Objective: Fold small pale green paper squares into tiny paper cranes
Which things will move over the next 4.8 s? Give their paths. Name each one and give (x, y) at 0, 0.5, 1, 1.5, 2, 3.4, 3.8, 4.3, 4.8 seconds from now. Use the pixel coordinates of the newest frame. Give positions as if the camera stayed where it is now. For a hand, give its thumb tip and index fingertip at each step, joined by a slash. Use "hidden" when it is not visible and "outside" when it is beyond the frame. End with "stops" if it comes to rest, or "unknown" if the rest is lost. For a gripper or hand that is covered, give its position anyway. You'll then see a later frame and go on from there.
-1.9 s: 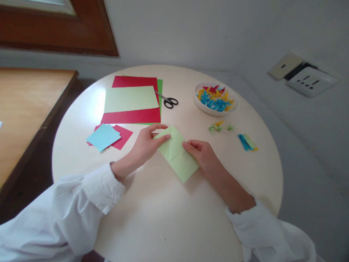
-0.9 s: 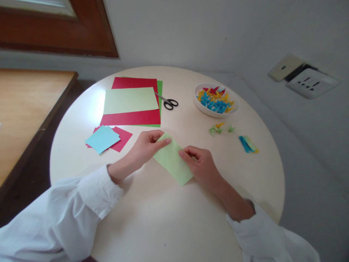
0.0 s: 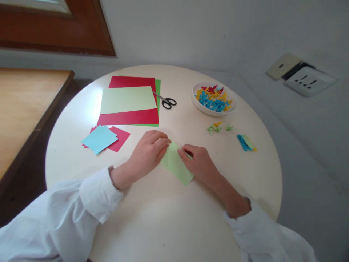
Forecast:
pale green paper strip: (176, 162) (180, 163) (178, 162) (178, 167) (178, 167) (180, 164) (179, 163) (180, 162) (174, 169)
left hand: (167, 145)/(171, 146) (173, 163)/(177, 155) (180, 175)/(178, 156) (181, 177)/(177, 158) (181, 177)/(177, 159) (181, 178)/(178, 155) (181, 177)/(179, 155) (177, 173)/(178, 159) (168, 152)/(168, 142)
right hand: (179, 150)/(182, 160) (185, 150)/(185, 153) (183, 152)/(176, 155) (174, 147)/(166, 142) (173, 148)/(165, 143) (177, 141)/(167, 142) (175, 143)/(166, 142) (182, 140)/(172, 135) (184, 152)/(175, 145)

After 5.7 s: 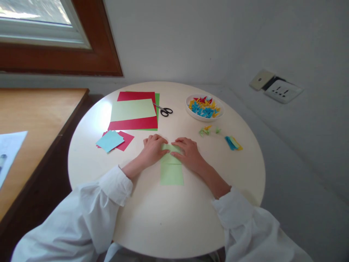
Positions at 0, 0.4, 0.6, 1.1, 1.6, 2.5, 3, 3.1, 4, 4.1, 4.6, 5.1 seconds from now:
pale green paper strip: (172, 165) (173, 167) (173, 168) (169, 169) (168, 170) (172, 174) (175, 173) (175, 173) (176, 163) (175, 164) (173, 170) (173, 163)
left hand: (167, 150)/(167, 144) (168, 151)/(167, 147) (167, 151)/(167, 148) (168, 148)/(169, 149) (168, 148)/(168, 151) (170, 150)/(173, 152) (170, 150)/(171, 153) (169, 150)/(170, 152) (169, 142)/(167, 148) (168, 143)/(167, 150) (169, 147)/(167, 153) (167, 143)/(166, 148)
right hand: (172, 153)/(171, 145) (172, 153)/(172, 144) (171, 154)/(172, 146) (172, 149)/(171, 151) (174, 149)/(173, 151) (177, 150)/(176, 153) (179, 149)/(177, 152) (181, 148)/(179, 151) (186, 142)/(183, 143) (183, 143)/(181, 138) (180, 148)/(179, 151) (181, 146)/(179, 147)

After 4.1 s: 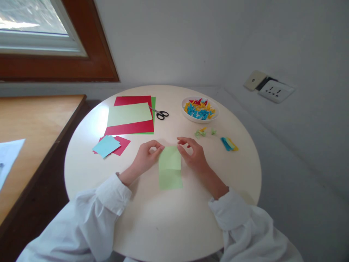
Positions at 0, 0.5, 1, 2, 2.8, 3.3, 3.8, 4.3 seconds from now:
pale green paper strip: (170, 167) (169, 173) (168, 167) (176, 156) (166, 160) (165, 153) stops
left hand: (163, 147)/(162, 153) (165, 150)/(163, 156) (162, 146)/(162, 152) (158, 146)/(157, 150) (169, 153)/(169, 147) (154, 150)/(160, 141) (156, 155)/(169, 151) (168, 156)/(172, 148)
right hand: (178, 146)/(176, 141) (175, 151)/(174, 154) (177, 149)/(175, 150) (187, 142)/(185, 144) (172, 152)/(173, 136) (186, 142)/(191, 149) (186, 147)/(189, 151) (186, 147)/(188, 152)

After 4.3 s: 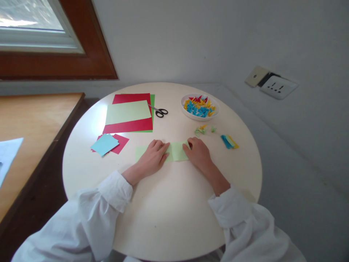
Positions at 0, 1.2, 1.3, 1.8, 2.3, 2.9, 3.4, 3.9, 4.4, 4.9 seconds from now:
pale green paper strip: (166, 153) (164, 153) (163, 153) (158, 153) (155, 154) (155, 152) (160, 155) (161, 149) (137, 107) (138, 115)
small pale green paper square: hidden (181, 152) (181, 152) (182, 152) (183, 152) (188, 149) (187, 150) (188, 152) stops
left hand: (168, 154)/(171, 146) (168, 156)/(171, 144) (169, 156)/(171, 144) (169, 157)/(171, 144) (169, 156)/(171, 143) (170, 157)/(168, 138) (163, 162)/(157, 143) (158, 157)/(158, 146) (133, 112)/(134, 103) (141, 120)/(138, 111)
right hand: (186, 145)/(188, 149) (187, 144)/(187, 152) (186, 144)/(190, 152) (186, 147)/(192, 154) (188, 150)/(194, 157) (193, 148)/(201, 155) (193, 149)/(199, 155) stops

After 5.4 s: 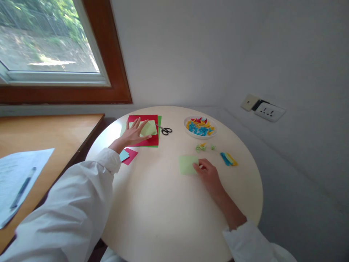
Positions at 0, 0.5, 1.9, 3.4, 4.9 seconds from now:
pale green paper strip: (148, 130) (154, 140) stops
small pale green paper square: (189, 164) (181, 170) stops
left hand: (151, 137)/(148, 120) (164, 175)/(169, 149) (175, 197)/(179, 175) (175, 195)/(177, 175) (175, 193)/(178, 175)
right hand: (195, 163)/(196, 168) (192, 171)/(184, 171) (184, 168)/(187, 174) (182, 167)/(186, 172) (182, 166)/(185, 172)

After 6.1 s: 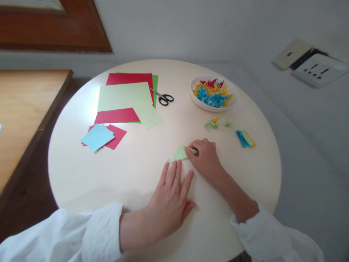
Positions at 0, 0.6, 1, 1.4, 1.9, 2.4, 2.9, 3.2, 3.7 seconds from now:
left hand: (196, 202)/(192, 171) (196, 204)/(194, 174) (193, 194)/(186, 166) (190, 185)/(184, 160) (190, 184)/(183, 160) (192, 180)/(186, 158) (191, 178)/(186, 157) (191, 178)/(186, 157) (187, 178)/(184, 159)
right hand: (186, 148)/(189, 154) (186, 147)/(189, 153) (186, 147)/(189, 154) (185, 147)/(189, 153) (185, 147)/(188, 152) (185, 147)/(187, 151) (190, 147)/(194, 147) (209, 145)/(204, 143) (188, 172)/(181, 160)

